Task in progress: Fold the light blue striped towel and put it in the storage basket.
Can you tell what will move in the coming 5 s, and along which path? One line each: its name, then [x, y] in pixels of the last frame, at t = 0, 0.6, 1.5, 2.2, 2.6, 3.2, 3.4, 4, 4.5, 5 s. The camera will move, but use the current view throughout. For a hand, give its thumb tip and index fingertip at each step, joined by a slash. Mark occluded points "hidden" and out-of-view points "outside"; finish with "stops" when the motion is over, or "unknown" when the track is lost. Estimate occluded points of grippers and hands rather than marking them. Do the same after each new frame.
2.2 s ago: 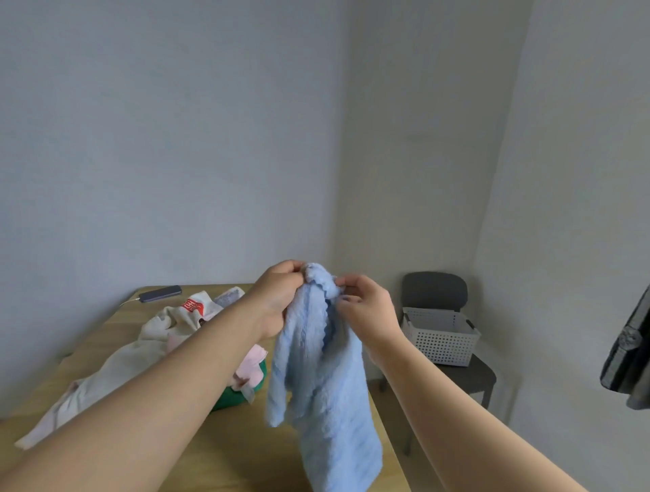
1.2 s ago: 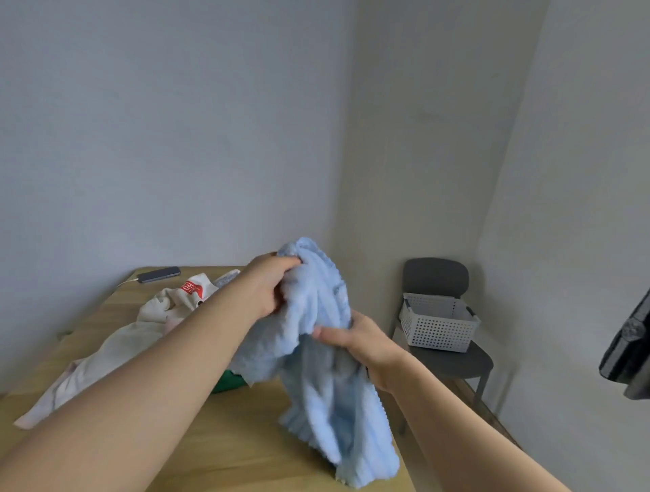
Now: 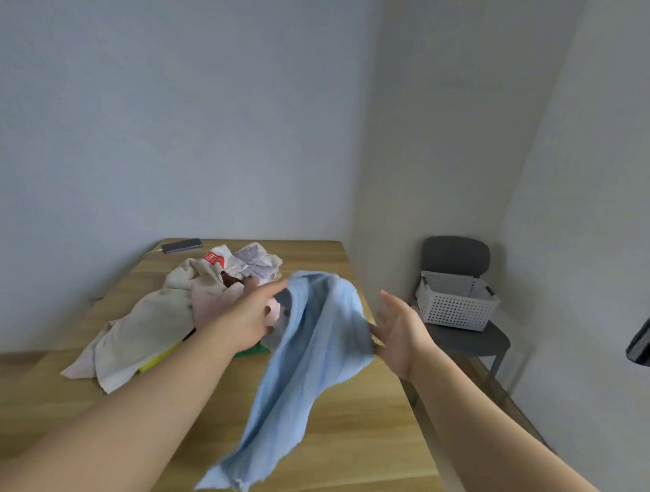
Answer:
light blue striped towel: [310, 355] [308, 420] [331, 469] outside outside [333, 482] [330, 469] [319, 411] [327, 448] [327, 448]
left hand: [289, 278]/[284, 279] [257, 476]/[265, 453] [286, 479]/[279, 486] [276, 420]/[270, 426] [304, 370]/[292, 372] [306, 336]/[329, 335] [308, 325]/[324, 326] [270, 285]/[278, 278] [288, 378]/[284, 365] outside
right hand: [373, 292]/[370, 295] outside/[317, 466] outside [341, 428]/[344, 442] [349, 385]/[345, 389] [338, 377]/[338, 376] [324, 386]/[316, 376] [377, 299]/[368, 295] [355, 397]/[358, 371] outside

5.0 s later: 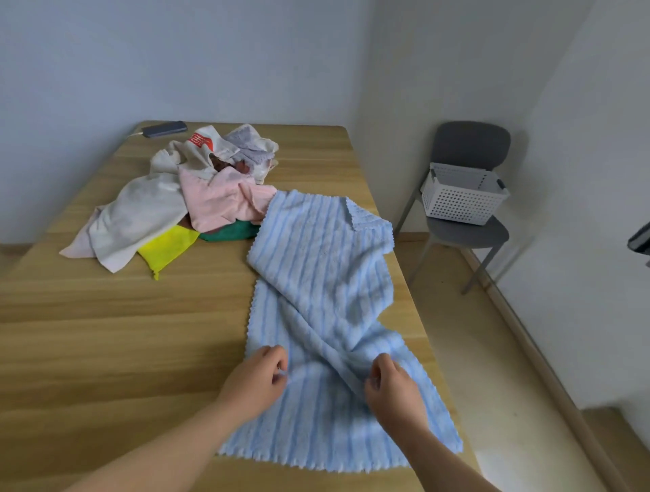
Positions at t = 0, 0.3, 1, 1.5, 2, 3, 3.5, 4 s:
light blue striped towel: [327, 330] [335, 311] [328, 307] [328, 324] [324, 331] [329, 308] [330, 303] [330, 363]
left hand: [282, 369]/[281, 369] [275, 464]/[284, 441] outside outside [252, 295]/[254, 301] [286, 228]/[287, 219] [284, 346]/[287, 348] [293, 364]/[293, 368]
right hand: [374, 376]/[378, 381] [370, 451]/[369, 422] outside outside [469, 325]/[455, 320] [379, 247]/[388, 229] [358, 361]/[355, 356] [373, 364]/[372, 373]

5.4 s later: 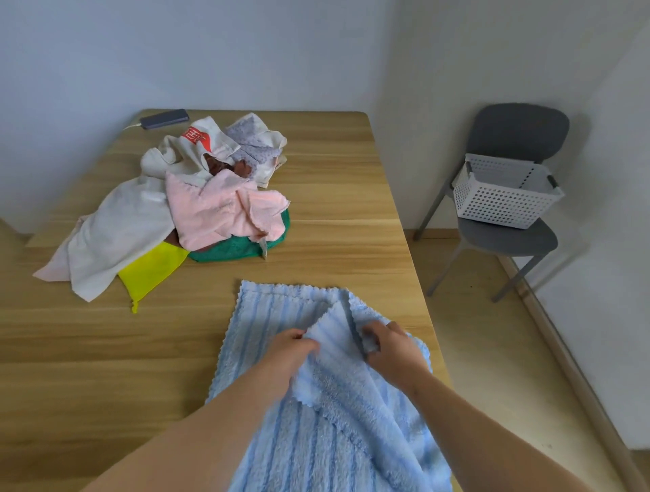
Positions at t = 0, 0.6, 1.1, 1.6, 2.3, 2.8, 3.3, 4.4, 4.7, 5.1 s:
light blue striped towel: [330, 391] [338, 391] [336, 389] [326, 379] [323, 375] [326, 366] [323, 392] [288, 443] outside [301, 387]
left hand: [319, 348]/[318, 345] [351, 323]/[356, 319] [302, 311]/[315, 301] [277, 302]/[275, 301] [267, 294]/[265, 298] [257, 274]/[260, 278] [282, 362]/[288, 357] [182, 466]/[215, 426] outside/[205, 444] [148, 252]/[178, 231]
right hand: [369, 342]/[361, 330] [422, 290]/[420, 268] [406, 328]/[411, 306] [406, 325]/[402, 313] [413, 325]/[405, 318] [414, 286]/[410, 282] [368, 365]/[366, 362] outside outside [499, 352]/[490, 329]

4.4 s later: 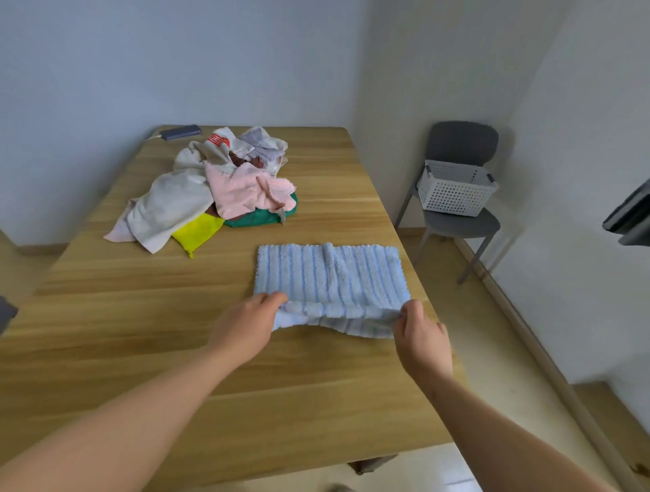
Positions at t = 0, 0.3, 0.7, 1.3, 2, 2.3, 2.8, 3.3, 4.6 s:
light blue striped towel: [330, 289] [329, 323] [342, 238] [347, 264] [342, 308] [345, 287] [345, 294] [345, 302] [340, 231]
left hand: [268, 303]/[282, 288] [281, 324]/[280, 293] [261, 164]/[272, 157] [246, 255]/[269, 250] [267, 264]/[271, 257] [278, 233]/[279, 225] [312, 284]/[313, 270] [320, 285]/[315, 294] [315, 227]/[310, 234]
right hand: [406, 313]/[405, 317] [380, 332]/[399, 325] [439, 206]/[435, 202] [438, 289]/[423, 286] [428, 302]/[435, 312] [417, 259]/[419, 265] [385, 293]/[388, 289] [388, 289]/[382, 268] [370, 238]/[371, 245]

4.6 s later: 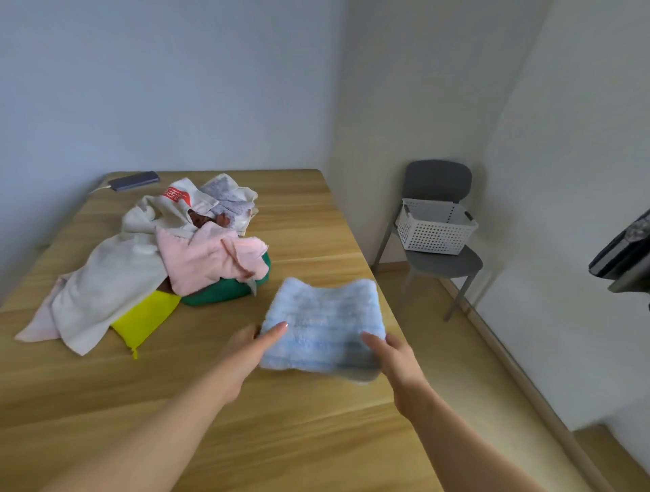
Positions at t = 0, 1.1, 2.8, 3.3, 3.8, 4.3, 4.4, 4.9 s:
light blue striped towel: [323, 327] [315, 407] [631, 308] [519, 221] [465, 198] [444, 226] [442, 230] [439, 236]
left hand: [291, 327]/[286, 331] [296, 385]/[290, 382] [601, 290]/[583, 294] [506, 213]/[496, 201] [454, 194]/[452, 189] [434, 224]/[434, 219] [437, 228]/[435, 226] [437, 240]/[430, 235]
right hand: [361, 336]/[362, 344] [340, 391]/[358, 383] outside/[631, 293] [528, 225]/[524, 224] [472, 200]/[469, 201] [451, 229]/[449, 229] [447, 233]/[450, 234] [441, 238]/[441, 237]

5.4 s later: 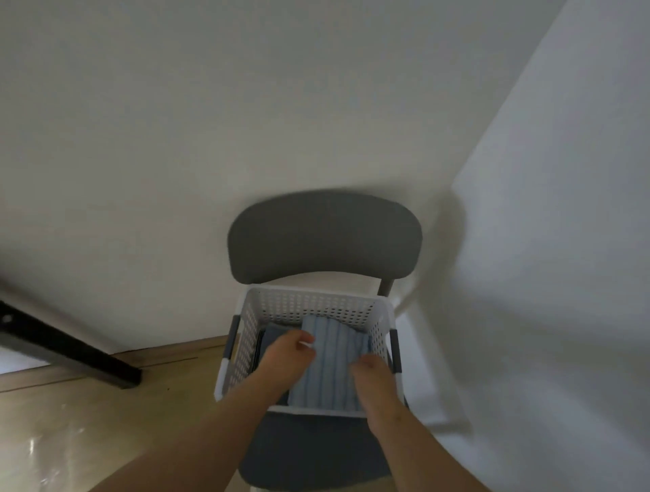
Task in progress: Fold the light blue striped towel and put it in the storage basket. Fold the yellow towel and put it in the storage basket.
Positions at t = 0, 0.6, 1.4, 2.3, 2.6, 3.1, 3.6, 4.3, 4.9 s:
left hand: [311, 345]/[314, 338] outside unknown
right hand: [356, 367]/[353, 370] outside unknown

